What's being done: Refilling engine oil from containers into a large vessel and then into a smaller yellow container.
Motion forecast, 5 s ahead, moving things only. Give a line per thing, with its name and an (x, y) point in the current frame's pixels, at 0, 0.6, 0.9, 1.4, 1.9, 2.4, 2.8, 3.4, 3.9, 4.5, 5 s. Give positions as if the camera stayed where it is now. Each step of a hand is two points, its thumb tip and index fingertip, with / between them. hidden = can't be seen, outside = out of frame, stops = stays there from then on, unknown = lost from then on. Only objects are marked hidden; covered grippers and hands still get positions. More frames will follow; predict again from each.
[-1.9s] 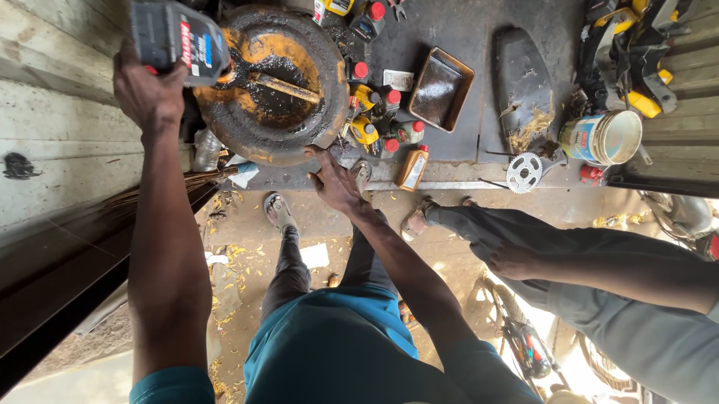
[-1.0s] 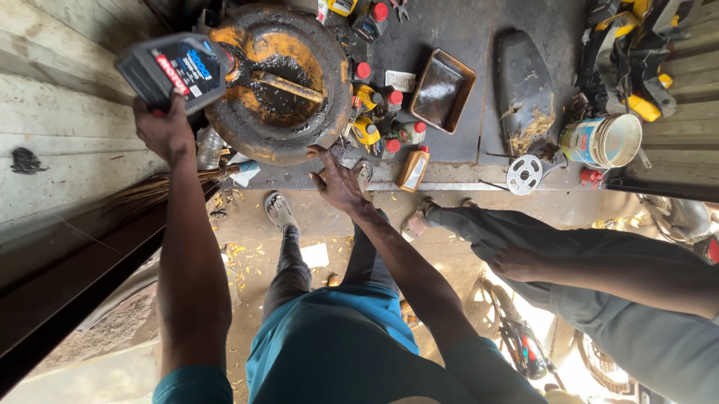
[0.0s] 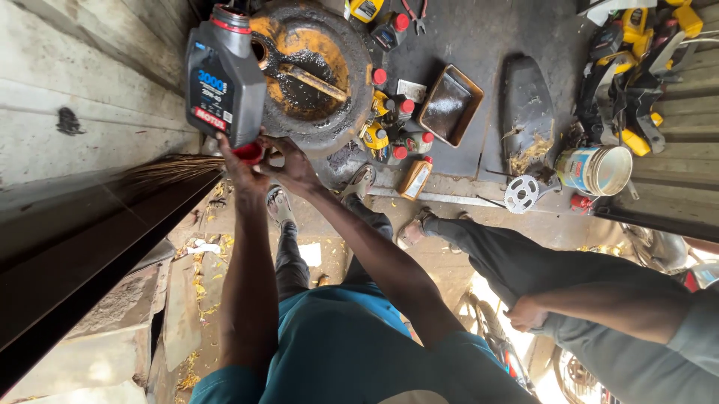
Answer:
dark grey Motul oil bottle: (225, 81) (272, 36) (279, 61) (348, 85) (400, 92) (441, 90) (440, 76) (426, 91) (425, 95) (423, 107) (419, 100)
red bottle cap: (248, 150) (304, 123) (379, 104) (455, 100) (511, 126) (538, 144) (531, 148) (501, 169) (481, 165) (466, 174) (457, 177)
left hand: (216, 135)/(246, 127) (253, 102)/(284, 92) (245, 102)/(272, 90) (297, 95)/(318, 89) (329, 86)/(349, 76) (378, 67)/(392, 58) (379, 42)/(385, 36) (373, 51)/(375, 48) (377, 53)/(389, 54) (385, 60)/(390, 59) (386, 59)/(387, 55)
right hand: (261, 167)/(263, 137) (302, 137)/(331, 111) (368, 116)/(410, 90) (437, 128)/(457, 72) (486, 147)/(529, 98) (511, 160)/(559, 117) (511, 162)/(556, 128) (485, 189)/(533, 159) (454, 187)/(498, 159) (450, 180)/(474, 165) (452, 178)/(464, 176)

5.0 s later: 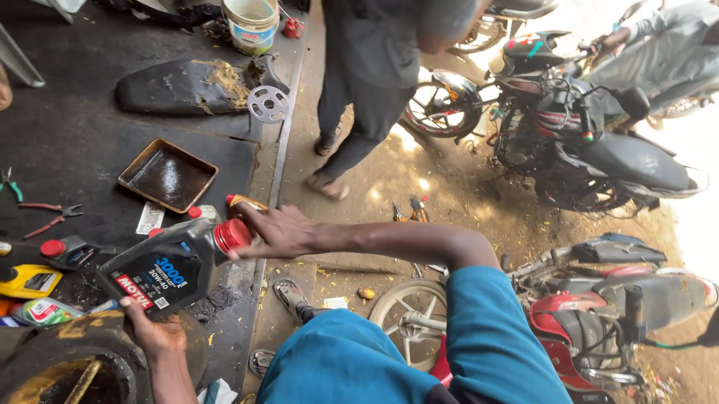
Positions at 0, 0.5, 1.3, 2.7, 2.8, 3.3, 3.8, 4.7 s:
dark grey Motul oil bottle: (161, 270) (191, 274) (201, 266) (201, 250) (201, 248) (204, 237) (198, 247) (209, 243)
red bottle cap: (235, 235) (256, 247) (272, 248) (267, 222) (271, 218) (279, 208) (272, 218) (277, 212)
left hand: (123, 301)/(127, 281) (151, 297)/(154, 283) (159, 285)/(163, 269) (162, 273)/(162, 255) (163, 271)/(162, 252) (153, 266)/(161, 243) (127, 277)/(129, 255) (140, 269)/(139, 270)
right hand: (231, 251)/(239, 217) (249, 247)/(261, 229) (270, 271)/(263, 232) (261, 242)/(265, 207) (263, 234)/(267, 202) (272, 216)/(277, 195) (265, 232)/(266, 204) (268, 223)/(276, 201)

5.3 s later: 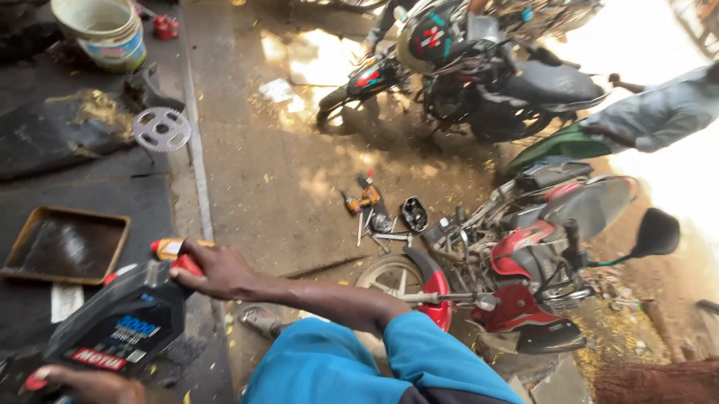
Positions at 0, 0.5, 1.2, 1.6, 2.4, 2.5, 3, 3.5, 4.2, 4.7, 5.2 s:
dark grey Motul oil bottle: (124, 322) (104, 330) (158, 312) (152, 317) (149, 314) (147, 317) (151, 318) (163, 324) (157, 342) (211, 336) (206, 215)
red bottle cap: (187, 267) (174, 275) (215, 257) (211, 261) (208, 259) (209, 261) (217, 263) (228, 268) (225, 279) (248, 290) (251, 193)
left hand: (45, 367)/(57, 359) (15, 381)/(33, 370) (86, 363)/(78, 364) (82, 371)/(87, 366) (83, 365)/(82, 364) (75, 368)/(90, 352) (81, 373)/(105, 357) (100, 391)/(111, 371) outside/(93, 373) (160, 372)/(175, 345) (166, 388)/(181, 365)
right hand: (171, 276)/(181, 252) (158, 280)/(155, 258) (195, 260)/(197, 251) (196, 264)/(201, 244) (196, 258)/(200, 244) (196, 263)/(203, 250) (208, 268)/(207, 257) (219, 270)/(222, 257) (213, 267)/(217, 278) (246, 311)/(239, 281) (239, 209)/(241, 180)

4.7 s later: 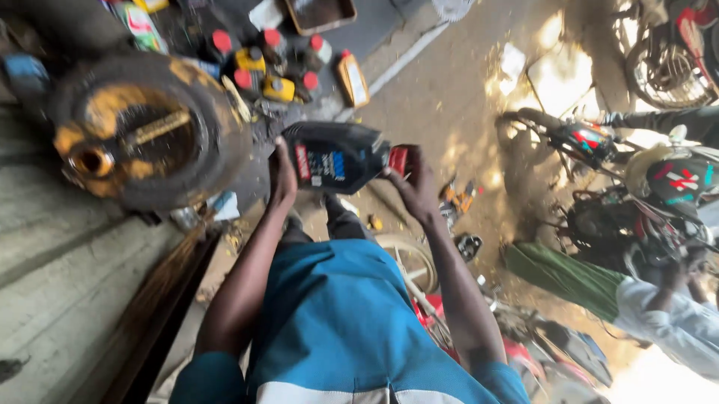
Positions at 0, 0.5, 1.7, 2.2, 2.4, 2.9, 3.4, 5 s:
dark grey Motul oil bottle: (334, 157) (431, 83) outside hidden hidden hidden hidden hidden
red bottle cap: (399, 160) (477, 105) outside hidden hidden hidden hidden hidden
grey-green oil bottle with red cap: (317, 52) (317, 52) (317, 52) (317, 52) (317, 52) (328, 19) (328, 11) hidden
left hand: (280, 140)/(294, 136) (272, 152)/(286, 151) (299, 123)/(278, 119) unknown
right hand: (384, 171)/(399, 148) (457, 107)/(485, 91) outside unknown

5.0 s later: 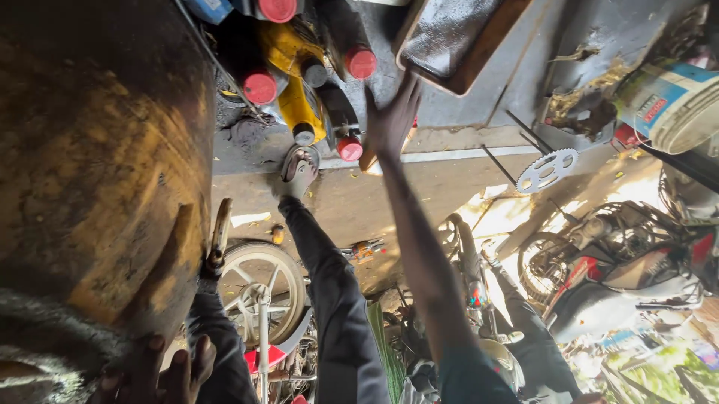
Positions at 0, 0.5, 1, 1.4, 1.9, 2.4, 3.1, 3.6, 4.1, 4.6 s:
dark grey Motul oil bottle: (340, 121) (351, 112) (359, 108) (369, 120) (396, 185) (389, 313) outside outside outside outside
left hand: (216, 344)/(187, 344) (209, 330)/(182, 340) (209, 324)/(184, 326) (224, 286)/(201, 287) (270, 261)/(263, 245) (284, 316)/(270, 289) (124, 395)/(208, 312) outside/(214, 380) outside/(246, 402) outside
right hand: (364, 85)/(413, 60) (344, 141)/(367, 128) (356, 138)/(387, 114) (365, 147)/(390, 126) (395, 206)/(424, 188) (405, 318)/(444, 288) outside unknown

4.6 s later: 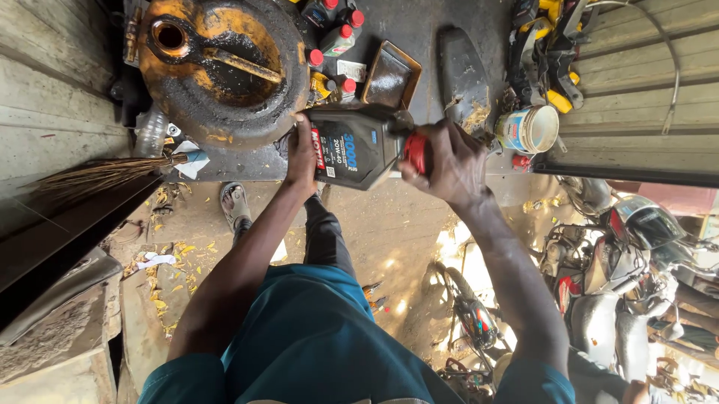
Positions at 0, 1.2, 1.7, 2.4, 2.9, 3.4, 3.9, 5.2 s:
dark grey Motul oil bottle: (354, 146) (363, 150) (346, 136) (333, 124) (333, 124) (333, 124) hidden hidden
grey oil bottle with red cap: (343, 89) (343, 89) (343, 89) (343, 89) (330, 80) (345, 56) (368, 27) (307, 172)
left hand: (300, 114)/(322, 117) (289, 120)/(286, 102) (284, 142)/(271, 134) (287, 137)/(276, 132) (284, 145)/(274, 142) (289, 152)/(283, 143) (333, 116)/(327, 102) (275, 136)/(304, 133)
right hand: (397, 163)/(425, 133) (370, 158)/(389, 146) (351, 148)/(361, 134) (331, 114)/(344, 106) (326, 110)/(338, 90) (347, 93)/(360, 77) (398, 106)/(411, 69) (370, 173)/(337, 150)

